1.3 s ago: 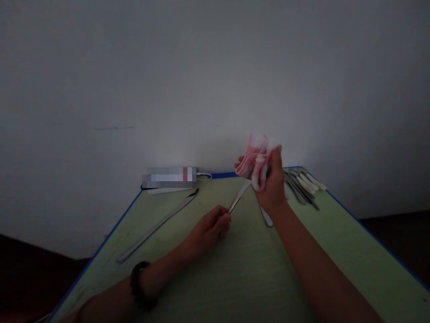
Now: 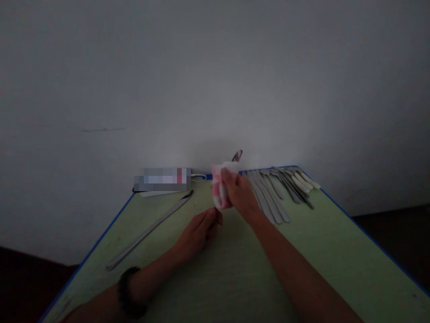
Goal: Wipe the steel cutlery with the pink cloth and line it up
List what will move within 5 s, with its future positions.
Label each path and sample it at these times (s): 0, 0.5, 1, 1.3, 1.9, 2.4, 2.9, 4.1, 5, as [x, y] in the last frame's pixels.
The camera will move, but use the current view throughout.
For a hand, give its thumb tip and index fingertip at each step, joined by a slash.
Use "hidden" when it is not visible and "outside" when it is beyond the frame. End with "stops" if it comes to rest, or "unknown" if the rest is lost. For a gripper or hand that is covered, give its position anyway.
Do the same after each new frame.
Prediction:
steel table knife: [224, 191] [237, 196] [229, 199] [236, 200] [239, 193] [231, 192] [237, 199] [222, 198] [234, 199]
pink and white cloth: [224, 184] [255, 167] [227, 188] [241, 178] [250, 171] [235, 183] [252, 172] [220, 189] [246, 175]
left hand: [216, 210]/[220, 225] [222, 224]/[227, 225] [220, 225]/[222, 221] [227, 230]/[231, 219] [220, 226]/[224, 220] [219, 215]/[215, 230] [222, 228]/[218, 236] [217, 214]/[215, 232] [221, 223]/[215, 240]
right hand: [225, 171]/[221, 183] [266, 153]/[246, 166] [230, 175]/[222, 183] [245, 164]/[234, 176] [257, 157]/[251, 171] [238, 168]/[230, 179] [260, 159]/[249, 170] [218, 183]/[217, 190] [253, 161]/[235, 175]

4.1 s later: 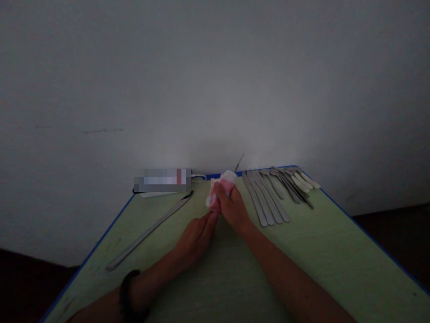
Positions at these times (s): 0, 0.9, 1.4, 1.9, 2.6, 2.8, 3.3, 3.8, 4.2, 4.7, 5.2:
steel table knife: [222, 199] [234, 199] [222, 197] [238, 197] [226, 198] [233, 199] [227, 198] [226, 199] [237, 198] [221, 197] [239, 198]
pink and white cloth: [220, 190] [246, 175] [219, 193] [253, 171] [228, 185] [242, 175] [230, 183] [226, 187] [249, 174] [218, 193] [253, 171]
left hand: [217, 215]/[215, 233] [221, 223]/[215, 241] [219, 214]/[216, 234] [218, 220]/[210, 249] [223, 226]/[224, 234] [224, 228]/[222, 239] [221, 223]/[216, 241] [222, 224]/[217, 240] [224, 230]/[218, 245] [220, 222]/[218, 236] [224, 230]/[220, 240]
right hand: [218, 184]/[217, 190] [252, 162]/[235, 175] [219, 189]/[216, 205] [260, 160]/[244, 171] [227, 175]/[224, 191] [247, 161]/[236, 178] [232, 171]/[224, 189] [225, 175]/[223, 193] [260, 158]/[241, 166] [218, 182]/[215, 195] [262, 155]/[246, 166]

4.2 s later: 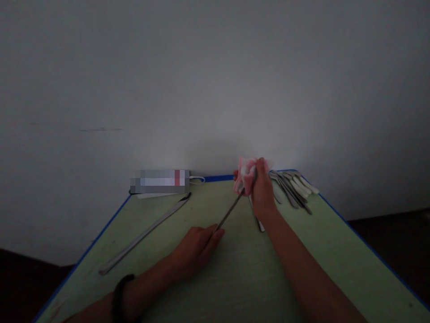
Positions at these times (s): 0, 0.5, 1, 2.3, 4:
steel table knife: [237, 199] [221, 198] [239, 199] [237, 199] [244, 195]
pink and white cloth: [249, 175] [218, 194] [254, 173] [249, 173] [262, 169]
left hand: [223, 232]/[217, 248] [220, 223]/[217, 238] [223, 232]/[218, 243] [224, 232]/[219, 242] [219, 226]/[211, 248]
right hand: [261, 160]/[242, 168] [218, 183]/[214, 196] [264, 157]/[247, 167] [255, 159]/[242, 167] [272, 155]/[253, 161]

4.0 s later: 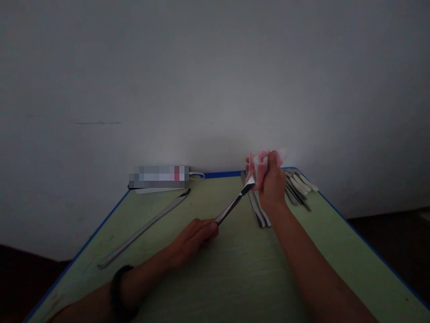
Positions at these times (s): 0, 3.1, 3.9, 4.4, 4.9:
steel table knife: [243, 192] [230, 187] [240, 189] [249, 199] [241, 189]
pink and white cloth: [262, 167] [226, 189] [249, 177] [275, 166] [258, 171]
left hand: [217, 223]/[209, 245] [215, 212]/[214, 226] [218, 223]/[214, 242] [217, 235]/[211, 255] [214, 220]/[211, 239]
right hand: [273, 153]/[253, 158] [231, 177]/[219, 189] [258, 161]/[242, 171] [286, 150]/[276, 154] [269, 156]/[248, 166]

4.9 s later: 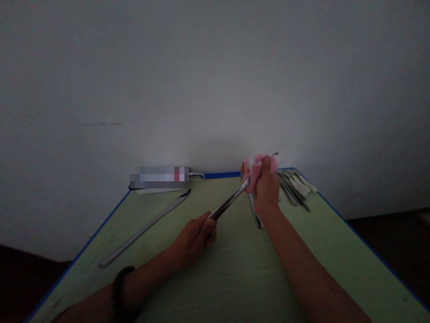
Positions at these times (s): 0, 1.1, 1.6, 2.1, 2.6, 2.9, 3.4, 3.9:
steel table knife: [241, 189] [228, 192] [228, 192] [232, 196] [230, 191] [236, 193] [247, 199] [245, 196]
pink and white cloth: [258, 171] [217, 199] [217, 200] [237, 188] [222, 194] [240, 184] hidden hidden
left hand: [214, 220]/[211, 239] [216, 209]/[212, 226] [215, 209]/[213, 223] [217, 215]/[208, 233] [217, 216]/[219, 223] [221, 219]/[216, 234] [221, 228]/[213, 243] [220, 221]/[215, 237]
right hand: [269, 157]/[248, 167] [218, 190]/[210, 196] [220, 189]/[212, 199] [243, 178]/[229, 186] [225, 185]/[214, 193] [249, 173]/[234, 186] unknown

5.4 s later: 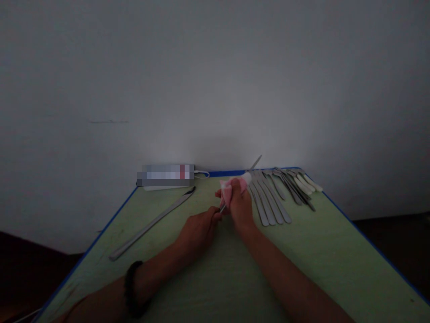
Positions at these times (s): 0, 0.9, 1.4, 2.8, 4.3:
steel table knife: [232, 196] [233, 192] [232, 195] [241, 197] [247, 189]
pink and white cloth: [233, 188] [227, 193] [232, 185] [259, 174] [258, 176]
left hand: [218, 215]/[220, 221] [216, 205]/[209, 218] [226, 214]/[228, 220] [225, 217]/[222, 239] [226, 218]/[232, 214]
right hand: [237, 178]/[222, 189] [234, 181]/[219, 188] [234, 177]/[224, 185] [269, 162]/[249, 170] [266, 163]/[248, 172]

